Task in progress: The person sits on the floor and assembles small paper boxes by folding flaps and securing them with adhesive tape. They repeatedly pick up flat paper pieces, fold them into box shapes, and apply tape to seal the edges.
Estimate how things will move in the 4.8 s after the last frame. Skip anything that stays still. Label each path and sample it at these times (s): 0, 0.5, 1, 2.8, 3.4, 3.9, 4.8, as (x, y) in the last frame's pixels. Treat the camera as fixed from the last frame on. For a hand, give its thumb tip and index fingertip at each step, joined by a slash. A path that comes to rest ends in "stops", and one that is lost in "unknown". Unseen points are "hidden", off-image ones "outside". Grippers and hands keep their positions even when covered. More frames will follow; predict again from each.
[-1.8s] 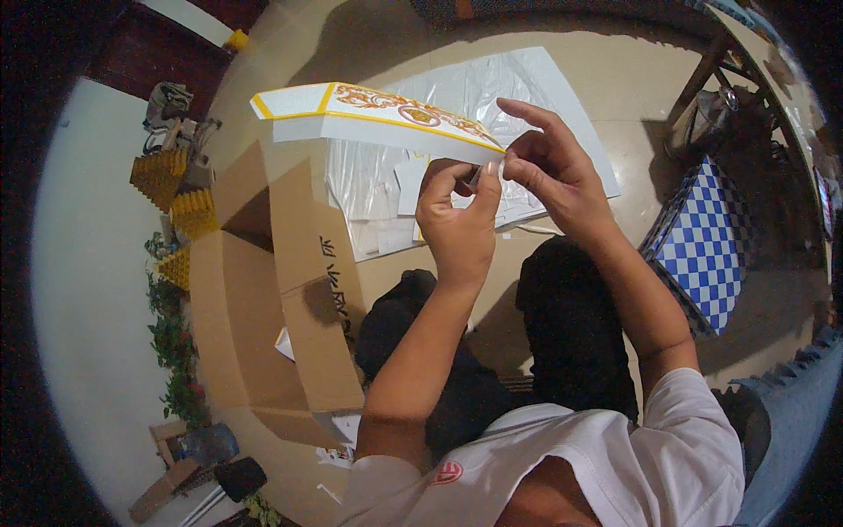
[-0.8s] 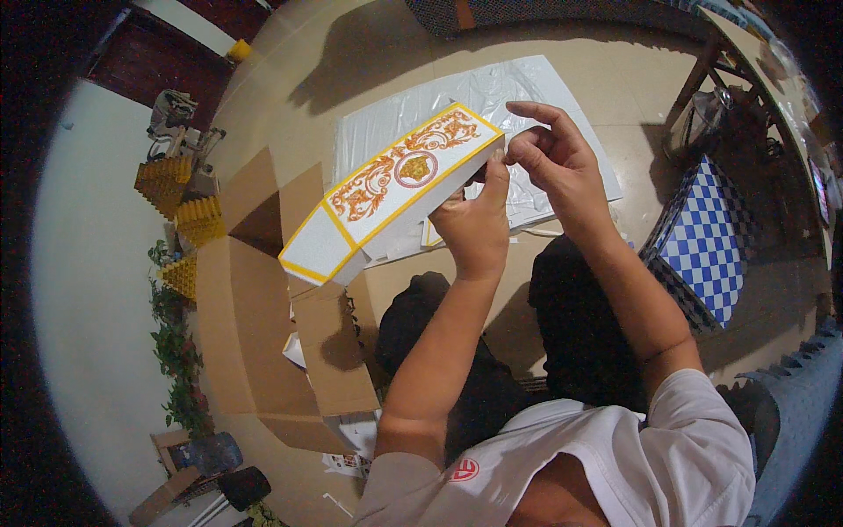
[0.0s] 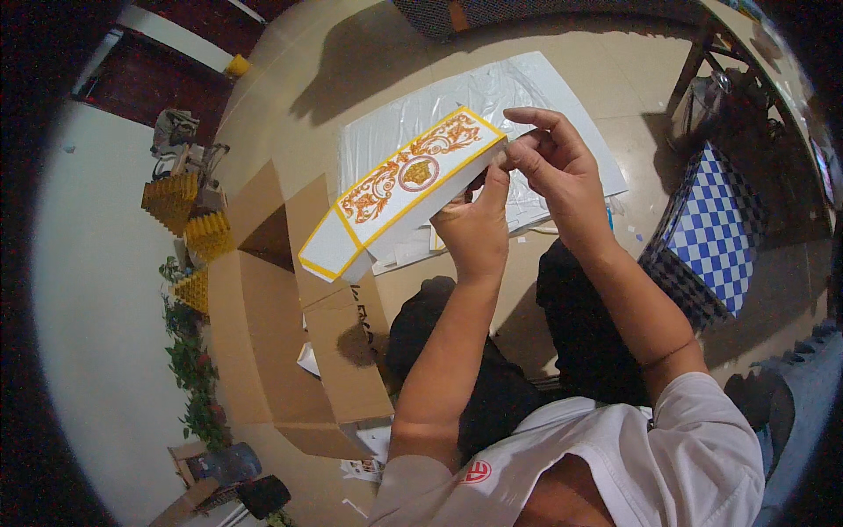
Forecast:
white paper box with yellow trim and orange ornament: (406, 183) (405, 193) (413, 209) (526, 163) (500, 181) (497, 204) (499, 204)
left hand: (503, 161)/(484, 147) (509, 160)/(485, 144) (508, 168)/(483, 147) (519, 261)/(512, 256) (498, 202)/(497, 193) (500, 196)/(502, 191) (503, 175)/(497, 158)
right hand: (512, 149)/(511, 118) (515, 145)/(511, 122) (510, 142)/(504, 139) (528, 86)/(519, 47) (485, 144)/(474, 111) (502, 167)/(470, 150) (504, 169)/(476, 146)

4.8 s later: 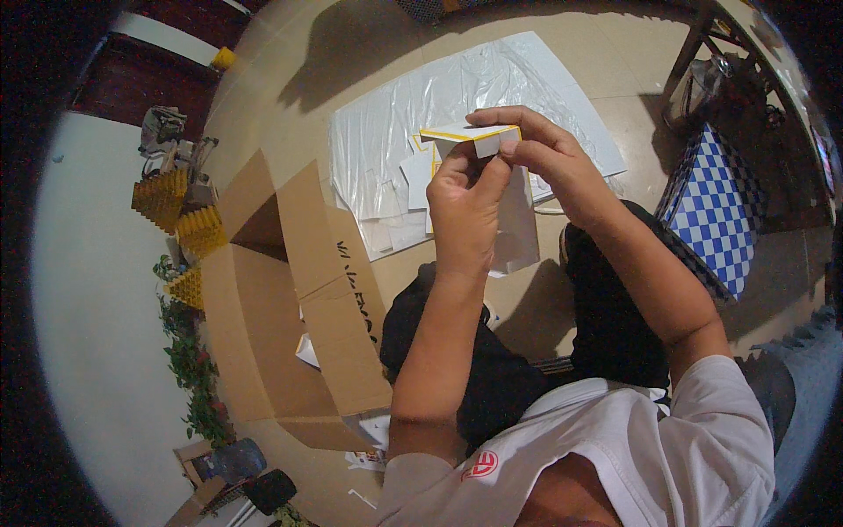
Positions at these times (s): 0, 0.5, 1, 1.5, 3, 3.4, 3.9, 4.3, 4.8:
white paper box with yellow trim and orange ornament: (503, 184) (495, 186) (537, 206) (545, 198) (498, 144) (465, 150) (443, 155) (428, 143) (485, 122)
left hand: (507, 154)/(499, 136) (492, 159)/(488, 147) (531, 198)/(526, 186) (544, 193)/(541, 183) (529, 167)/(520, 164) (520, 171)/(510, 159) (518, 170)/(512, 154) (515, 166)/(507, 150) (468, 166)/(464, 137)
right hand: (508, 147)/(477, 124) (512, 124)/(486, 114) (610, 212)/(610, 206) (603, 219)/(605, 221) (548, 151)/(544, 119) (532, 155)/(532, 122) (528, 152)/(533, 119) (523, 150)/(524, 126) (541, 88)/(526, 73)

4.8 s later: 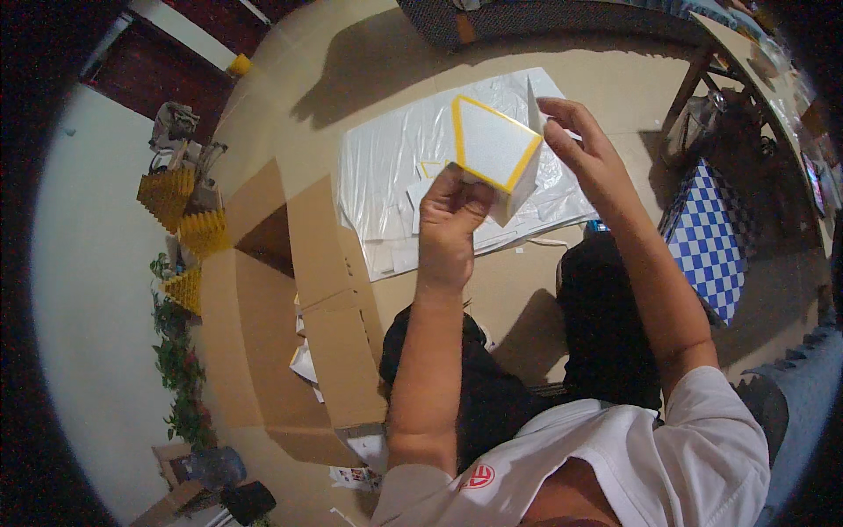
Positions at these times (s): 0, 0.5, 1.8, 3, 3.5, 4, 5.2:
white paper box with yellow trim and orange ornament: (501, 152) (487, 188) (527, 224) (527, 192) (498, 179) (488, 154) (447, 90)
left hand: (485, 189)/(482, 163) (433, 198)/(444, 165) (509, 217)/(503, 213) (489, 216)/(486, 220) (480, 209)/(477, 215) (495, 187)/(493, 191) (497, 166)/(497, 166)
right hand: (551, 123)/(538, 109) (518, 151)/(497, 115) (513, 221)/(500, 191) (597, 253)/(598, 256) (595, 259)/(589, 265) (581, 223)/(581, 224) (504, 155)/(518, 110)

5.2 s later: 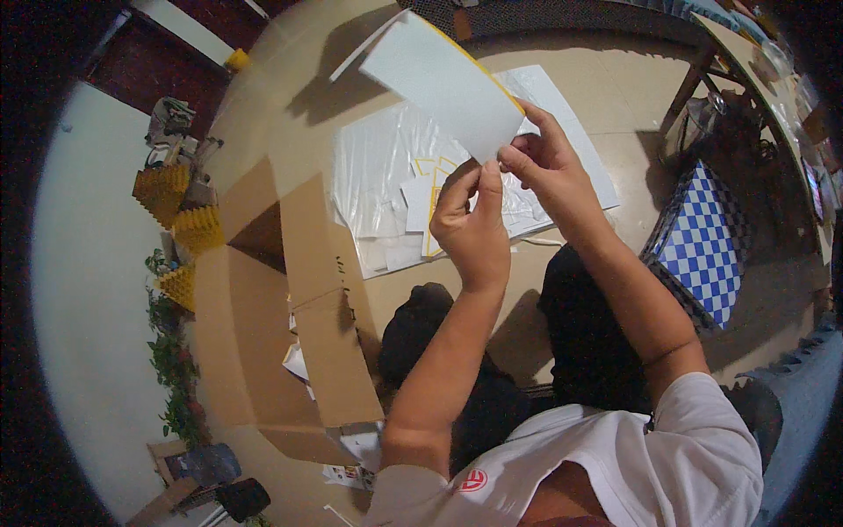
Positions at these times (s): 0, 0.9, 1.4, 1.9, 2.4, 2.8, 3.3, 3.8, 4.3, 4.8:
white paper box with yellow trim and orange ornament: (441, 87) (479, 119) (479, 184) (493, 209) (497, 217) (503, 220) (480, 244) (483, 227) (506, 237) (506, 218)
left hand: (491, 165)/(491, 165) (489, 177)/(487, 192) (461, 184)/(460, 169) (480, 198)/(478, 185) (487, 200)/(480, 191) (493, 194)/(478, 190) (477, 207)/(467, 192) (471, 205)/(460, 192) (510, 209)/(493, 185) (501, 195)/(485, 180)
right hand: (499, 154)/(515, 108) (551, 117)/(537, 86) (508, 135)/(494, 120) (502, 181)/(482, 127) (506, 162)/(507, 147) (513, 159)/(503, 146) (500, 222)/(497, 204) (496, 199)/(494, 192) (513, 210)/(471, 149) (516, 155)/(498, 125)

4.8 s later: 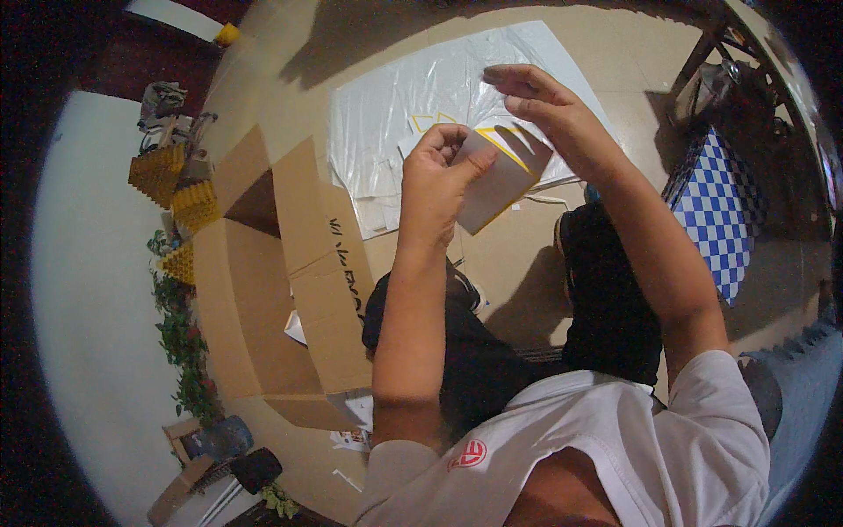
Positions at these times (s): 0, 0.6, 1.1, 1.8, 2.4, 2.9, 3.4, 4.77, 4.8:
white paper box with yellow trim and orange ornament: (501, 175) (493, 177) (485, 174) (550, 166) (550, 169) (537, 158) (533, 116) (512, 76) (513, 76)
left hand: (495, 150)/(478, 135) (476, 141)/(469, 140) (467, 148)/(453, 153) (534, 168)/(523, 175) (530, 171)/(521, 177) (522, 156)/(514, 164) (526, 141)/(522, 148) (493, 142)/(488, 134) (492, 141)/(487, 133)
right hand: (510, 108)/(490, 77) (499, 141)/(482, 116) (588, 118)/(578, 108) (602, 211)/(604, 211) (604, 221)/(599, 224) (599, 233)/(598, 237) (565, 132)/(562, 130) (508, 118)/(542, 81) (508, 117)/(550, 73)

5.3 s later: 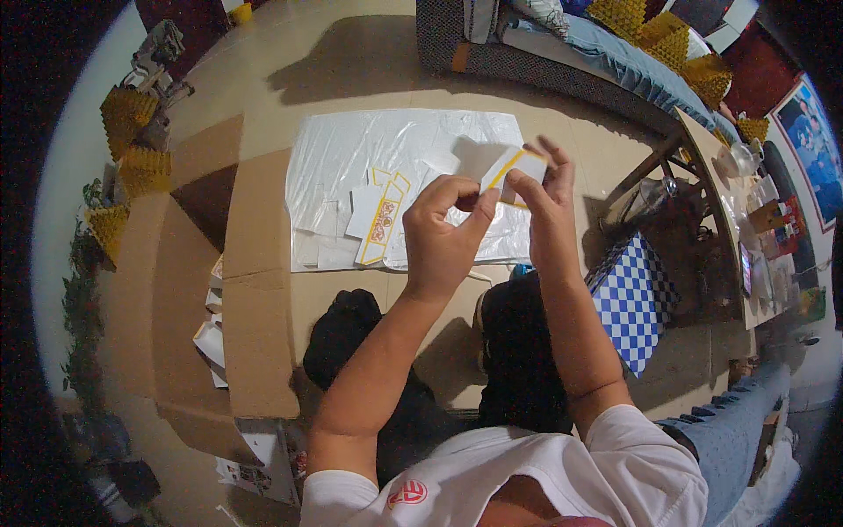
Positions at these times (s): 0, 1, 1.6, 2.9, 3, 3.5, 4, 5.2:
white paper box with yellow trim and orange ornament: (514, 178) (483, 198) (475, 167) (435, 204) (431, 206) (469, 216) (459, 217) (453, 211)
left hand: (488, 193)/(480, 197) (465, 183)/(460, 180) (482, 197)/(473, 191) (370, 191)/(389, 184) (379, 191)/(388, 182) (460, 201)/(457, 188) (458, 199)/(455, 194) (447, 201)/(441, 197)
right hand: (515, 175)/(548, 139) (489, 194)/(491, 177) (494, 197)/(499, 186) (536, 188)/(514, 163) (528, 189)/(509, 166) (490, 195)/(486, 181) (477, 210)/(478, 193) (473, 201)/(477, 198)

